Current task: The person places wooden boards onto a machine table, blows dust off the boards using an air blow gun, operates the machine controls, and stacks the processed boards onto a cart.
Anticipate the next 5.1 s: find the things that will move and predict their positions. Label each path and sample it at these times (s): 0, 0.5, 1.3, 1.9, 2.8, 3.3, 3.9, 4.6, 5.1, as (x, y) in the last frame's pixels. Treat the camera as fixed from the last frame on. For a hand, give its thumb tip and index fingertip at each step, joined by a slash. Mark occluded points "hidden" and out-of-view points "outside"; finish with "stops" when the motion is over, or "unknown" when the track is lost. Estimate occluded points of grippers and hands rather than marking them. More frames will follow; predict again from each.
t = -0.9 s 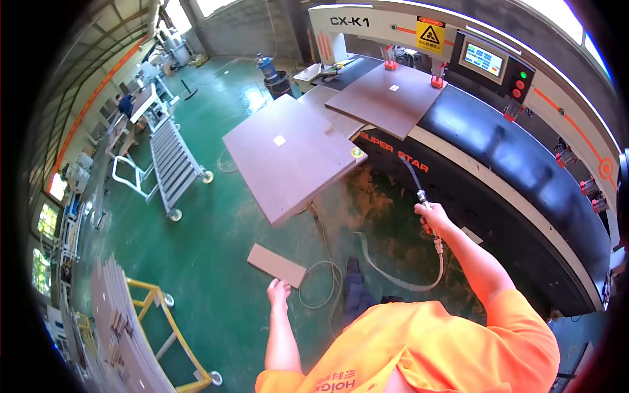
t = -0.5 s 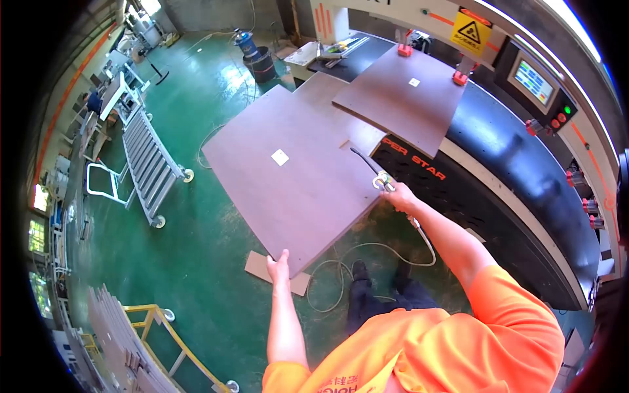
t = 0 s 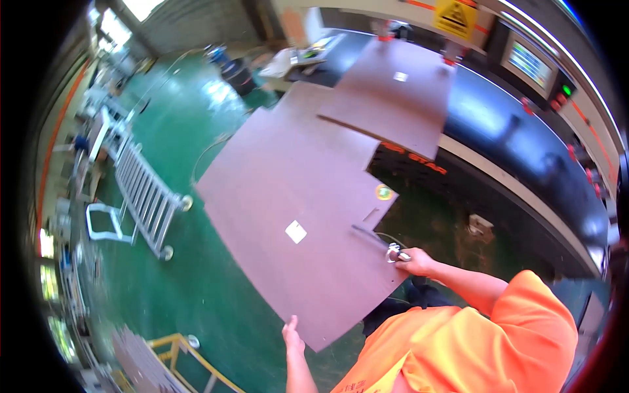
air blow gun: (396, 253) (474, 268) (560, 260) (560, 232) (588, 180) (584, 185) (594, 162) (572, 246) (538, 208)
notched brown wooden board: (298, 236) (429, 230) (565, 205) (560, 177) (557, 172) (553, 174) (550, 174) (544, 176) (544, 176)
left hand: (291, 317)/(294, 315) (335, 311)/(338, 307) (518, 204)/(514, 213) (539, 228)/(545, 211) (541, 228)/(546, 210) (540, 229)/(545, 212) (541, 228)/(546, 210) (536, 218)/(531, 204) (423, 150)/(417, 156)
right hand: (396, 265)/(399, 262) (474, 281)/(472, 279) (557, 263)/(555, 270) (558, 233)/(556, 240) (584, 183)/(584, 182) (581, 187)/(580, 189) (592, 163)/(589, 165) (571, 243)/(568, 251) (539, 215)/(539, 223)

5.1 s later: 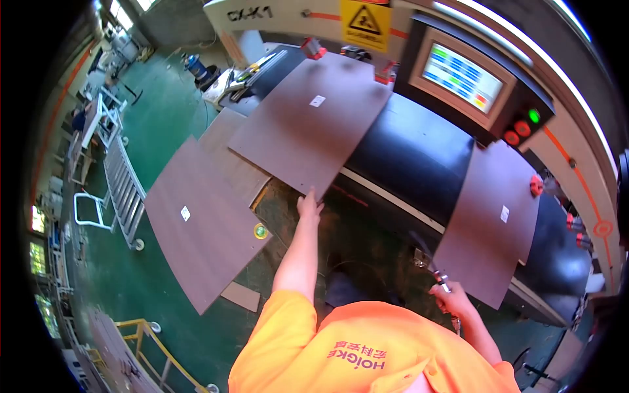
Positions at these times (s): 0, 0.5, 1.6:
air blow gun: (439, 278) (395, 214) (323, 216)
rectangular brown wooden board: (313, 116) (286, 140) (248, 332)
left hand: (313, 188)/(311, 193) (279, 236)/(264, 227) outside
right hand: (435, 288)/(436, 296) (389, 219)/(390, 230) (307, 204)/(315, 218)

